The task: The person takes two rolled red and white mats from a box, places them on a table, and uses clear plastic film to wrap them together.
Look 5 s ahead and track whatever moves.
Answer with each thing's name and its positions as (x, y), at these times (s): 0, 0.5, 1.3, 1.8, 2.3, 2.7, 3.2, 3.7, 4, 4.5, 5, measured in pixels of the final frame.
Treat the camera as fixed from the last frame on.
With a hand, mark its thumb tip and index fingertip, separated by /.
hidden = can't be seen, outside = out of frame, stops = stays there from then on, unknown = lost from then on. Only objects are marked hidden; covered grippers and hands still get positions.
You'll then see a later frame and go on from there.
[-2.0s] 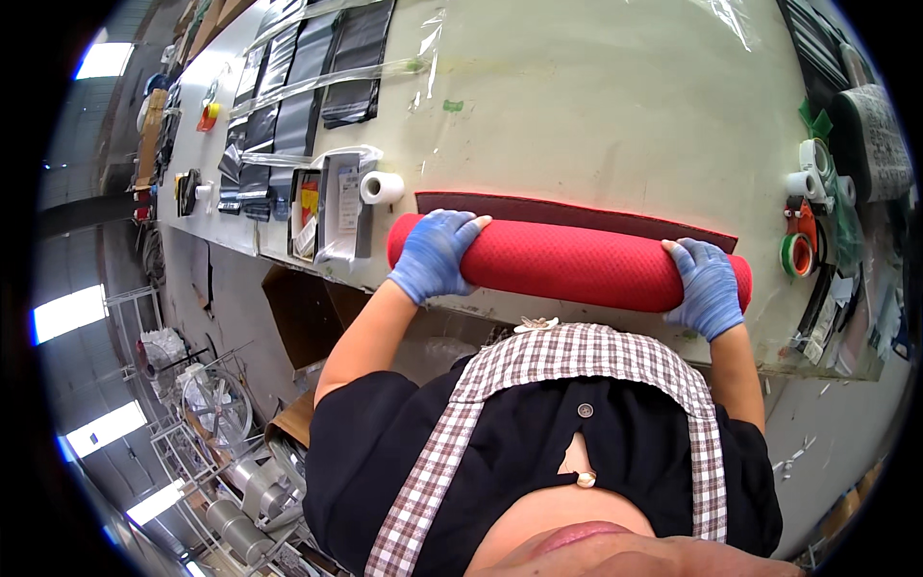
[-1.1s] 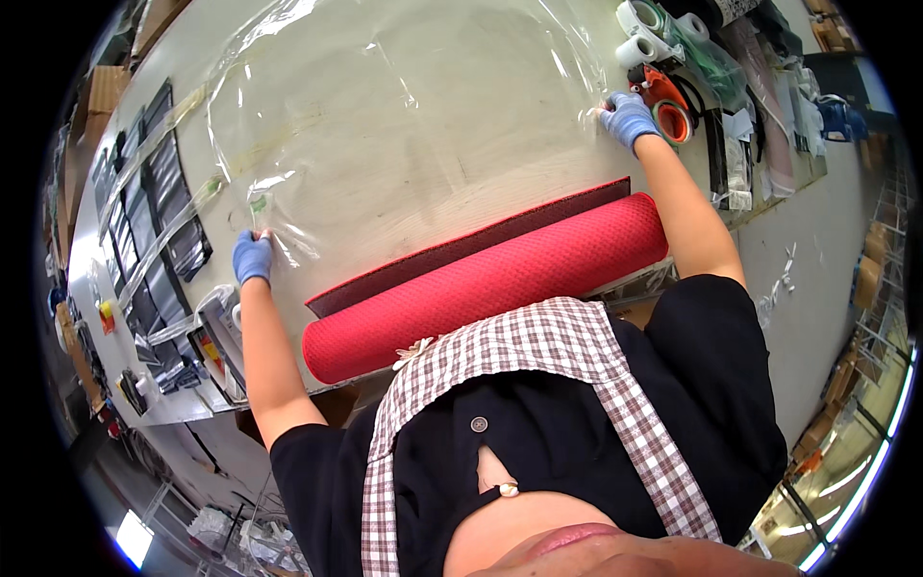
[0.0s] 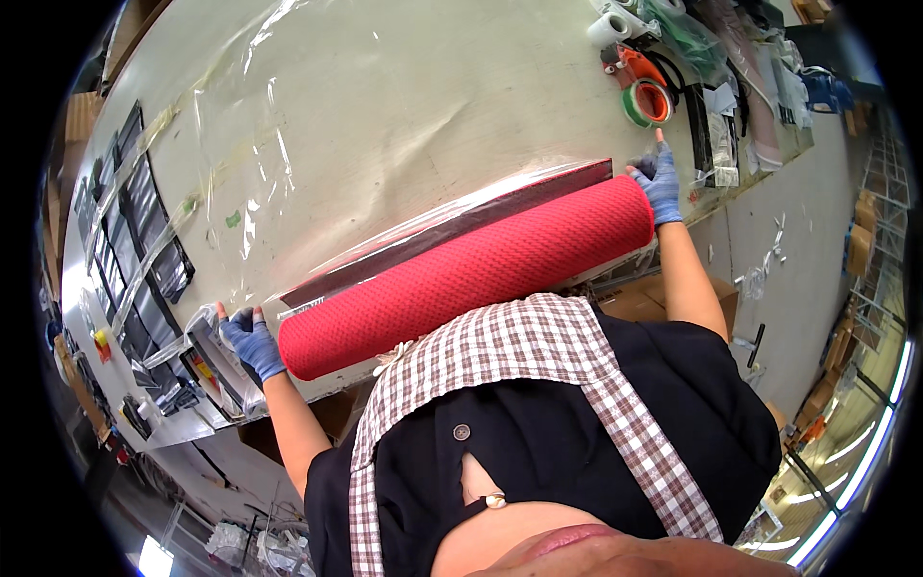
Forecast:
rolled red mat: (470, 273) (470, 273) (446, 248) (443, 247) (416, 168) (378, 117) (421, 210) (396, 189) (400, 180) (433, 192) (426, 213)
clear plastic film sheet: (407, 127) (407, 133) (342, 160) (342, 160) (348, 72) (329, 48) (357, 146) (325, 179) (327, 150) (406, 149) (367, 163)
left hand: (256, 309)/(218, 302) (266, 326)/(234, 316) (399, 312)/(386, 250) (382, 310)/(373, 232) (355, 229)/(346, 153) (328, 157)/(327, 99) (370, 250)/(362, 177) (270, 216)/(262, 229) (291, 236)/(250, 184) (334, 286)/(313, 214) (335, 295)/(316, 225)
right hand: (628, 168)/(655, 130) (635, 176)/(657, 138) (538, 264)/(498, 199) (498, 269)/(454, 208) (450, 197)/(408, 125) (419, 132)/(375, 68) (450, 206)/(419, 149) (495, 166)/(460, 99) (481, 155)/(458, 97) (596, 54)/(600, 49) (541, 35)/(539, 18)

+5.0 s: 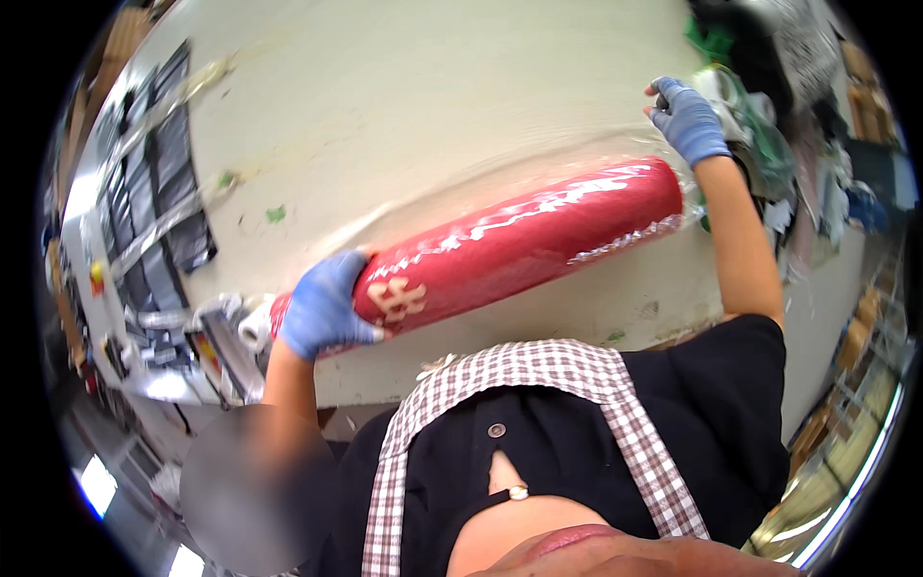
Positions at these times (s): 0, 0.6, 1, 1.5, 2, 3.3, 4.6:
rolled red mat: (483, 257) (469, 259) (456, 259) (457, 253) (484, 237) (443, 260) (385, 162)
clear plastic film sheet: (477, 239) (432, 246) (411, 246) (414, 250) (483, 243) (393, 273) (330, 177)
left hand: (384, 331)/(376, 254) (391, 326)/(379, 243) (389, 320)/(378, 237) (386, 317)/(376, 238) (378, 319)/(369, 242) (291, 271)/(276, 260) (256, 259)/(213, 231)
right hand: (645, 111)/(649, 94) (443, 174)/(435, 162) (441, 189)/(438, 177) (710, 0)/outside (748, 254)/(750, 254) (557, 259)/(513, 208) (525, 59)/(520, 12)

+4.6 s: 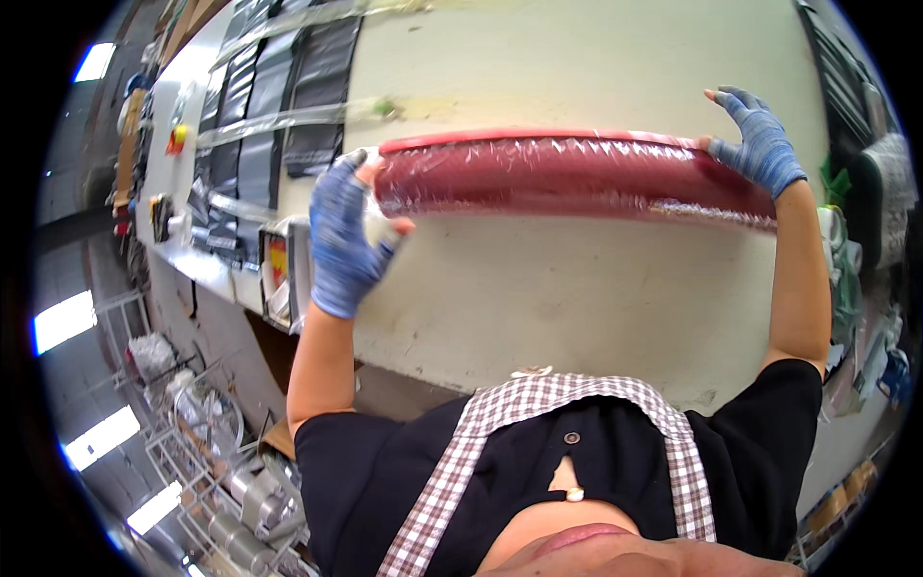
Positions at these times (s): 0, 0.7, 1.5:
rolled red mat: (574, 175) (607, 138) (620, 309)
clear plastic film sheet: (574, 170) (609, 134) (621, 306)
left hand: (402, 202)/(367, 153) (350, 91)/(372, 86) (528, 135)/(529, 136)
right hand: (705, 140)/(710, 95) (771, 214)/(766, 203) (702, 444)/(687, 421)

